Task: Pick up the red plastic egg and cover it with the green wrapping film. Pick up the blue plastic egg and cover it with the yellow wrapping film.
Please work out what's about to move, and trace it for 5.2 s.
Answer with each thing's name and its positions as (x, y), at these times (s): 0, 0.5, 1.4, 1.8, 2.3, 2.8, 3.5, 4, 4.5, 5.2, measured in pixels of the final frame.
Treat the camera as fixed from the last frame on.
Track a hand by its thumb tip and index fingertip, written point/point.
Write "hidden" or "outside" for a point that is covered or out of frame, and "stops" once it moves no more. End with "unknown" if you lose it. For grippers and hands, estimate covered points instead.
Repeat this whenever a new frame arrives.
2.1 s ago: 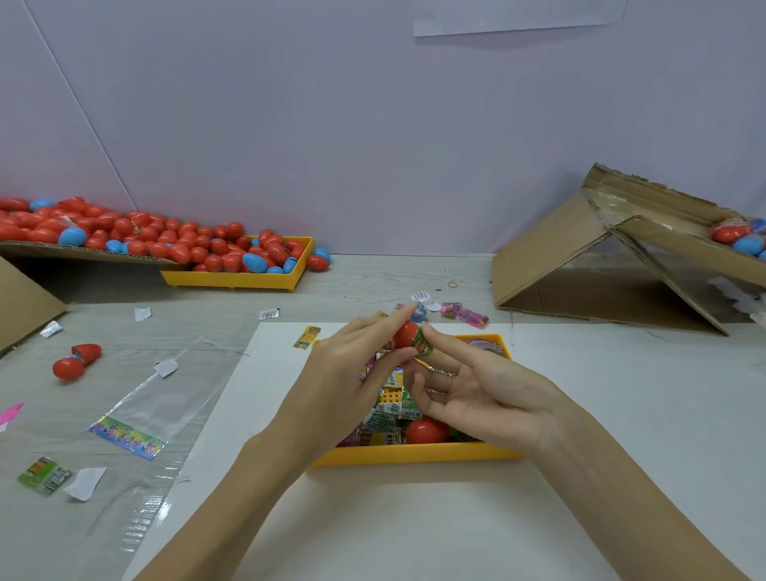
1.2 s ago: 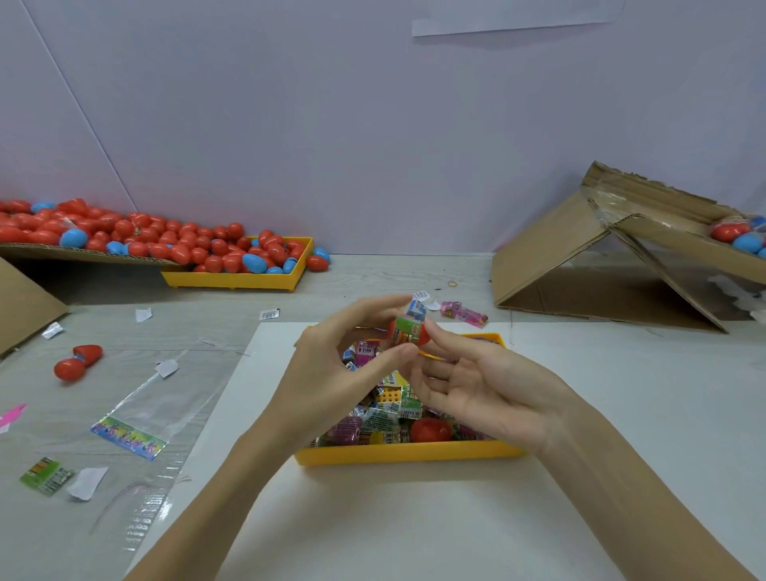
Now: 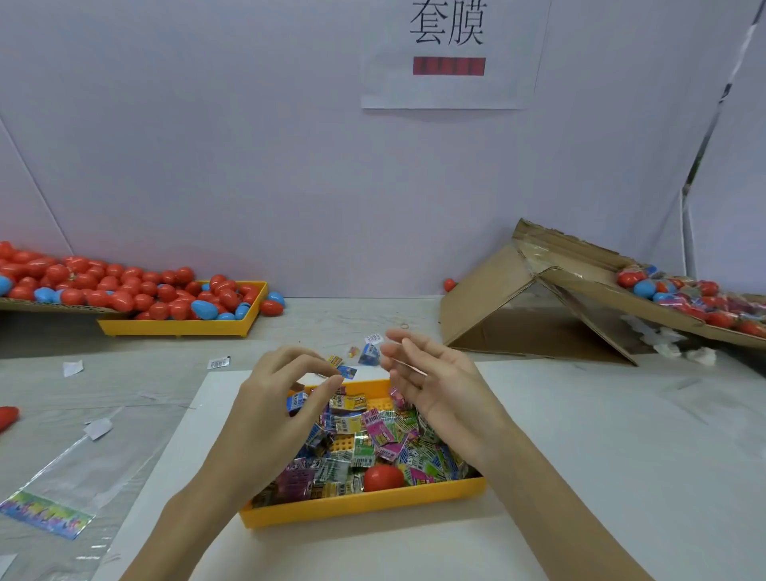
red plastic egg: (449, 285) (459, 262) (471, 235) hidden hidden hidden hidden hidden hidden hidden
blue plastic egg: hidden hidden hidden hidden hidden (248, 303) (310, 362) (328, 374) (346, 383) (290, 382)
left hand: (336, 381)/(339, 375) (317, 367)/(313, 378) (325, 382)/(321, 390) (316, 382)/(314, 387) (232, 298)/(222, 282) (239, 291)/(250, 296) (294, 347)/(315, 347) (319, 354)/(339, 357) (338, 371)/(352, 360) (329, 359)/(336, 372)
right hand: (405, 346)/(386, 335) (415, 296)/(408, 281) (488, 251)/(477, 226) (425, 321)/(423, 308) (364, 381)/(356, 373) (348, 399)/(337, 389) (344, 404)/(345, 400) (367, 349)/(369, 383) (373, 351)/(367, 355) (361, 356)/(355, 346)

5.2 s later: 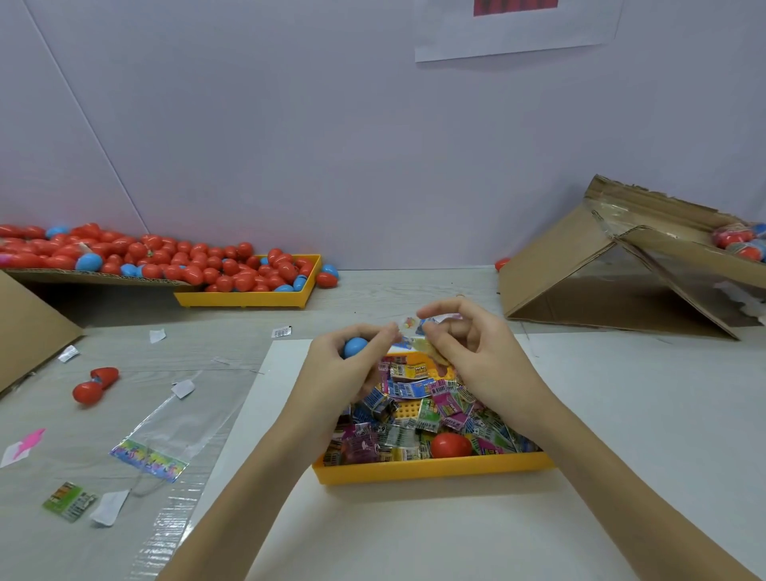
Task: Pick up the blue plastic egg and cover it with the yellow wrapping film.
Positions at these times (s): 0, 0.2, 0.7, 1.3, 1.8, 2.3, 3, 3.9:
blue plastic egg: (356, 349) (373, 362) (368, 355) (402, 334) stops
yellow wrapping film: (429, 349) (423, 365) (420, 329) (429, 329) (420, 333) (423, 333) stops
left hand: (394, 326)/(400, 340) (418, 352)/(419, 362) (407, 342)/(407, 343) (414, 352)/(402, 314) (416, 353)/(400, 316) (412, 349)/(398, 314) (409, 345)/(402, 312) (412, 342)/(407, 312)
right hand: (426, 324)/(418, 314) (419, 330)/(409, 320) (417, 336)/(406, 333) (433, 322)/(428, 323) (425, 326)/(420, 324) (434, 316)/(421, 323) (436, 318)/(420, 329) (435, 319)/(424, 341)

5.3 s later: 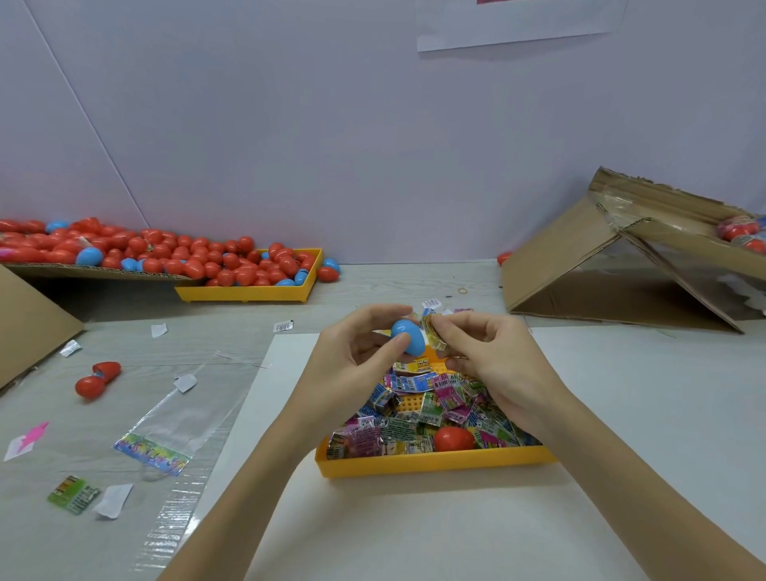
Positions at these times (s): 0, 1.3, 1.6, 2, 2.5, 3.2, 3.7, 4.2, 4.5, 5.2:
left hand: (407, 338)/(412, 310) (405, 345)/(413, 317) (403, 340)/(411, 313) (402, 345)/(411, 316) (403, 342)/(410, 316) (394, 325)/(406, 308) (399, 328)/(411, 310) (398, 332)/(412, 314) stops
right hand: (435, 317)/(425, 324) (426, 329)/(423, 331) (428, 328)/(424, 334) (427, 330)/(420, 334) (425, 330)/(418, 336) (429, 323)/(410, 343) (429, 323)/(408, 343) (426, 323)/(409, 346) (422, 326)/(409, 344) (421, 328)/(404, 333)

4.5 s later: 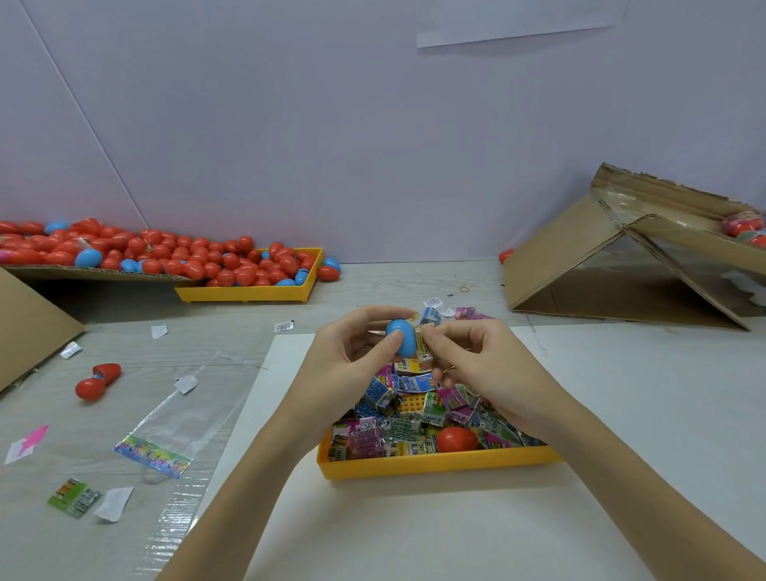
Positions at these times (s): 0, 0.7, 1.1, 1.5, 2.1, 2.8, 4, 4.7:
left hand: (400, 334)/(410, 314) (399, 335)/(409, 305) (395, 329)/(405, 300) (392, 331)/(408, 302) (392, 334)/(409, 304) (415, 358)/(410, 298) (404, 350)/(407, 309) (408, 360)/(412, 307)
right hand: (423, 326)/(410, 344) (422, 327)/(406, 333) (427, 323)/(407, 331) (428, 326)/(407, 337) (427, 328)/(406, 341) (421, 331)/(402, 342) (414, 330)/(390, 355) (412, 328)/(385, 349)

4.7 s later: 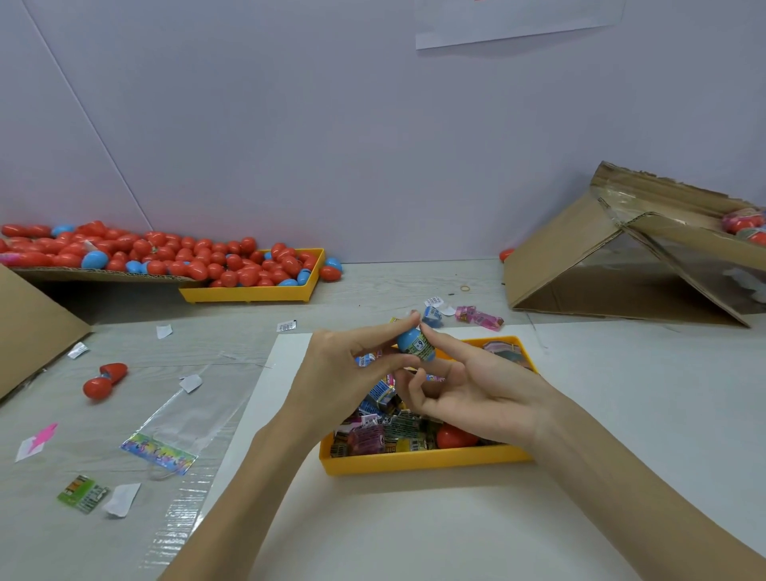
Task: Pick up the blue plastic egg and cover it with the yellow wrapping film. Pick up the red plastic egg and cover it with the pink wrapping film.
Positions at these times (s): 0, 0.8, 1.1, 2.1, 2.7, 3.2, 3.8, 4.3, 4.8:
split red plastic egg: hidden hidden hidden hidden hidden (326, 253) (398, 337) (401, 346) (237, 340)
pink wrapping film: hidden hidden hidden (451, 391) (451, 391) (452, 384) (441, 362) (436, 363) (432, 371)
left hand: (409, 358)/(412, 306) (407, 337)/(416, 306) (410, 333)/(417, 307) (372, 316)/(391, 325) (306, 266)/(304, 260) (328, 260)/(326, 259) (417, 357)/(411, 333) (420, 363)/(416, 320) (207, 353)/(189, 323)
right hand: (412, 326)/(385, 347) (414, 323)/(383, 348) (422, 322)/(397, 346) (480, 312)/(457, 306) (461, 338)/(439, 339) (431, 382)/(427, 364) (443, 345)/(442, 344) (450, 345)/(429, 348) (438, 358)/(419, 361)

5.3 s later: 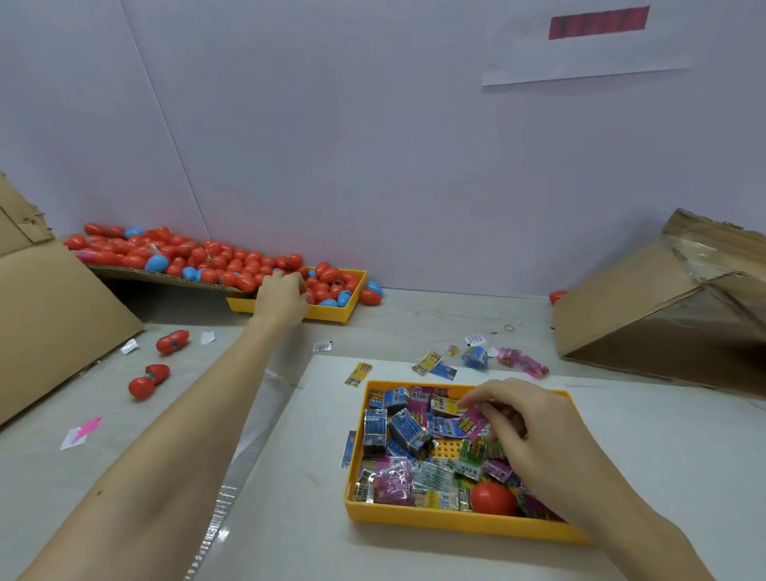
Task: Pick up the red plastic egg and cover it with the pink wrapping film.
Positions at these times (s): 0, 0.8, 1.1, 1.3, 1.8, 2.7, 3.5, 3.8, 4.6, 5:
red plastic egg: hidden (455, 389) (450, 386) (463, 396) (465, 405) (458, 397) (455, 398) (454, 403) (445, 395) (444, 397)
pink wrapping film: (473, 420) (507, 396) (495, 390) (492, 390) (483, 387) (489, 375) (480, 390) (477, 393) (467, 384) (465, 388)
left hand: (300, 294)/(297, 287) (459, 388)/(480, 366) (442, 368)/(455, 365) (464, 397)/(475, 372) (461, 393)/(473, 373) (452, 392)/(467, 377) (447, 383)/(467, 378) (447, 390)/(467, 384) (448, 381)/(460, 371) (447, 382)/(460, 373)
right hand: (480, 407)/(458, 407) (503, 372)/(493, 366) (490, 378)/(487, 369) (494, 375)/(485, 374) (485, 382)/(476, 368) (481, 388)/(475, 375) (476, 394)/(464, 405) (475, 397)/(463, 404) (485, 380)/(481, 382) (474, 393)/(478, 398)

